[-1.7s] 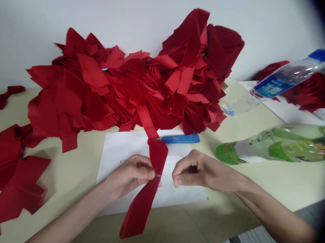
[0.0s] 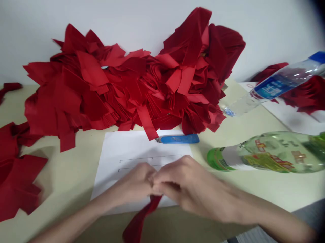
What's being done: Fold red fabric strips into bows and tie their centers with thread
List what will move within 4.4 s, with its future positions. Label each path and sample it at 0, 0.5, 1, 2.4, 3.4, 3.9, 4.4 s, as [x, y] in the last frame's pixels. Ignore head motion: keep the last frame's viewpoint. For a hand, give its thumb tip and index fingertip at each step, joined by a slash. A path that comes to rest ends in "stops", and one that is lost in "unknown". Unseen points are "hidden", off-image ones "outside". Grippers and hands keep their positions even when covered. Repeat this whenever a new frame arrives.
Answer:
red fabric bow: [152, 201] [151, 181] [135, 183] [150, 158] [151, 155] [142, 148] [141, 148]
green plastic bottle wound with white thread: [273, 153] [266, 160] [268, 165] [266, 147] [262, 144] stops
left hand: [158, 189]/[156, 193] [156, 180]/[154, 183] [146, 182]/[144, 183] [151, 156]/[150, 158] [151, 154]/[151, 157] [144, 143]/[148, 150] [144, 144]/[145, 152]
right hand: [165, 184]/[169, 198] [172, 194]/[175, 213] [170, 177]/[171, 187] [154, 160]/[154, 155] [152, 152]/[157, 156] [161, 139]/[161, 142] [163, 145]/[161, 139]

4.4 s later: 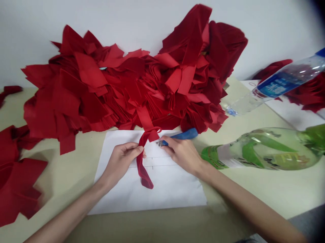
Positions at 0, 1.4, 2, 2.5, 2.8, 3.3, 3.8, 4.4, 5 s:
red fabric bow: [141, 150] [142, 152] [139, 153] [141, 147] [149, 154] [151, 155] [152, 154] [154, 158] [153, 158]
blue utility knife: [179, 137] [173, 151] [175, 150] [183, 139] stops
left hand: [144, 146]/[146, 155] [146, 151]/[145, 160] [143, 145]/[143, 153] [143, 141]/[147, 151] [151, 149]/[157, 156] [154, 151]/[158, 159] [153, 153]/[157, 158] [154, 155]/[152, 160] [153, 155]/[153, 155]
right hand: [164, 146]/[161, 140] [152, 158]/[154, 156] [158, 152]/[160, 152] [163, 145]/[161, 133] [154, 157]/[156, 156] [155, 158]/[156, 158] [158, 152]/[160, 158] [155, 153]/[157, 157] [159, 152]/[160, 158]

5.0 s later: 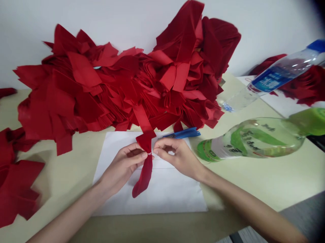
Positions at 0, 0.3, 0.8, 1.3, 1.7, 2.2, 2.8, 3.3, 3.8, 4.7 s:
red fabric bow: [149, 155] [148, 154] [148, 150] [148, 151] [148, 149] [150, 151] [150, 152] [149, 167] [142, 169] [143, 152]
left hand: [149, 152]/[149, 152] [148, 150]/[149, 151] [149, 151]/[147, 145] [150, 151]/[150, 148] [148, 148]/[149, 146] [149, 148]/[151, 147] [149, 151]/[151, 150] [153, 166]/[151, 162] [149, 170]/[147, 162] [140, 157]/[137, 159]
right hand: [155, 150]/[156, 155] [153, 151]/[153, 155] [154, 148]/[153, 152] [153, 149]/[154, 154] [155, 147]/[154, 154] [150, 151]/[152, 156] [151, 152]/[152, 155] [148, 164]/[152, 165] [148, 170]/[150, 163] [168, 146]/[163, 140]

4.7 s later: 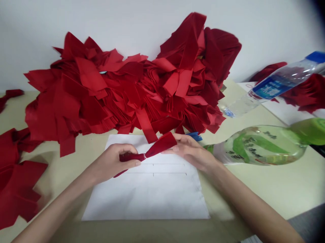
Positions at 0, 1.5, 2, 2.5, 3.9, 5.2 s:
red fabric bow: [145, 156] [151, 157] [155, 169] [155, 169] [155, 172] [156, 177]
left hand: [142, 161]/[139, 163] [121, 155]/[123, 155] [124, 152]/[125, 163] [118, 150]/[120, 150] [153, 170]/[155, 172] [152, 173]/[153, 179]
right hand: [171, 150]/[165, 144] [174, 151]/[175, 152] [185, 154]/[187, 166] [203, 143]/[192, 137] [153, 173]/[154, 173] [157, 170]/[159, 176]

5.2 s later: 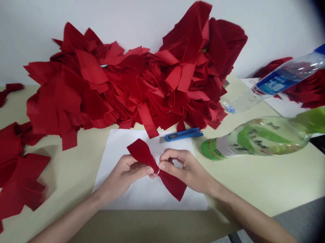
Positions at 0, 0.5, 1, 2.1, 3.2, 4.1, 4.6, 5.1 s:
red fabric bow: [157, 170] [158, 180] [153, 159] [156, 162] [157, 163] stops
left hand: [154, 166]/[155, 172] [156, 170]/[159, 173] [148, 156]/[145, 163] [130, 157]/[127, 156] unknown
right hand: [159, 163]/[161, 169] [159, 177]/[151, 174] [165, 152]/[157, 157] [181, 160]/[185, 162] [233, 141]/[215, 141] [188, 175]/[190, 166] [187, 158]/[187, 151] [187, 154]/[184, 149]

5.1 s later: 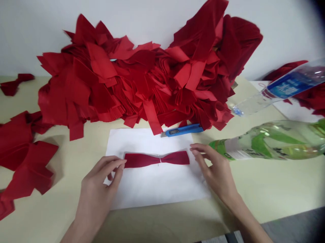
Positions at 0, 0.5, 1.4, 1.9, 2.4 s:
red fabric bow: [159, 160] [157, 157] [161, 147] [158, 147] [166, 154]
left hand: [124, 165]/[127, 165] [155, 158]/[158, 161] [153, 147]/[158, 152] [155, 147]/[158, 153] [159, 153]/[164, 156]
right hand: [191, 152]/[188, 147] [166, 155]/[161, 153] [167, 140]/[165, 143] [166, 145]/[163, 145] [171, 136]/[173, 139]

